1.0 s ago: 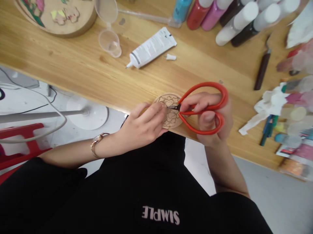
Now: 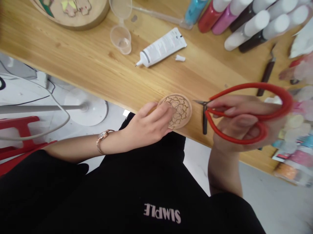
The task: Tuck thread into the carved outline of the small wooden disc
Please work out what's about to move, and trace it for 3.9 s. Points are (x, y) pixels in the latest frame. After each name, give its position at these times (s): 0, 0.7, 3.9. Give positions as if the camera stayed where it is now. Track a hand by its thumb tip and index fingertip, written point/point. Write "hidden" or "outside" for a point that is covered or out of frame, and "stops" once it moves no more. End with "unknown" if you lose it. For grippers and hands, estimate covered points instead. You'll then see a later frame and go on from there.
red-handled scissors: (242, 112) (230, 112) (234, 110)
left hand: (174, 126)/(170, 117) (172, 128)/(177, 113) (178, 145)/(172, 112)
right hand: (244, 115)/(221, 112) (230, 116)/(221, 108) unknown

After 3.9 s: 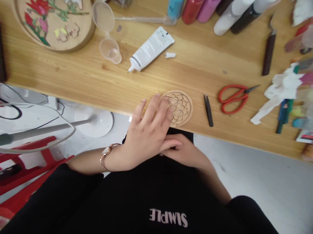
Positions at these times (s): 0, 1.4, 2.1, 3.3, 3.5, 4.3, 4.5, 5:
short piece of gold thread: hidden hidden (175, 106) hidden hidden hidden (216, 78) (216, 78)
left hand: (184, 143)/(172, 110) (176, 134)/(172, 109) (168, 121)/(153, 124) (148, 121)/(146, 117) (143, 120)/(142, 117) (170, 122)/(170, 111) (171, 123)/(173, 109) (173, 126)/(176, 110)

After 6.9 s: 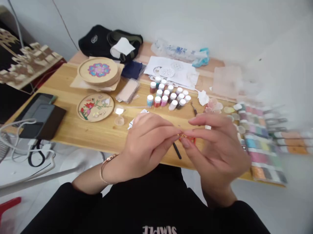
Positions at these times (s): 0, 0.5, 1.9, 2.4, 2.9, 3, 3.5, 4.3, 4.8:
left hand: (175, 135)/(181, 135) (199, 133)/(204, 135) (190, 129)/(197, 130) (189, 130)/(196, 130) (184, 127)/(189, 123) (182, 125)/(186, 122) (174, 132)/(176, 129) (143, 148)/(145, 143) (148, 156)/(149, 149)
right hand: (182, 136)/(185, 135) (205, 131)/(207, 134) (191, 130)/(191, 131) (189, 130)/(189, 131) (187, 128)/(186, 126) (185, 129)/(184, 127) (175, 134)/(174, 135) (159, 149)/(159, 150) (158, 150)/(157, 147)

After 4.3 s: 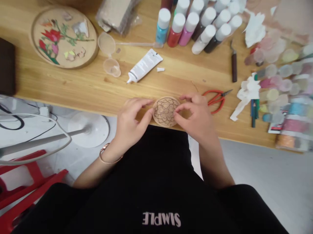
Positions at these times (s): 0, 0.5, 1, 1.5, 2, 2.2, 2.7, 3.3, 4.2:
left hand: (154, 110)/(156, 103) (159, 121)/(161, 112) (159, 117)/(159, 110) (157, 116)/(157, 110) (160, 125)/(166, 114) (161, 125)/(166, 115) (161, 122)/(165, 111) stops
right hand: (175, 112)/(174, 114) (173, 113)/(172, 110) (169, 112)/(167, 111) (169, 112)/(167, 111) (172, 114)/(169, 111) (173, 115)/(169, 113) (173, 114)/(169, 112) (173, 115)/(169, 113) (182, 114)/(179, 107)

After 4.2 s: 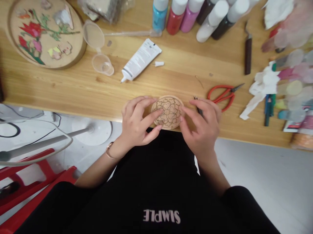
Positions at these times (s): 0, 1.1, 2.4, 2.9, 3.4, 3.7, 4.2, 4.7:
black tweezers: (200, 110) (272, 143) (187, 113) (185, 113) (185, 114) (186, 114) (181, 123) (200, 115)
left hand: (161, 125)/(164, 111) (171, 128)/(162, 99) stops
right hand: (185, 115)/(181, 108) (253, 126)/(263, 107) (180, 116)/(175, 112) (179, 115)/(174, 112) (179, 115)/(174, 111) (179, 115)/(175, 112) (176, 124)/(173, 119) (193, 113)/(193, 107)

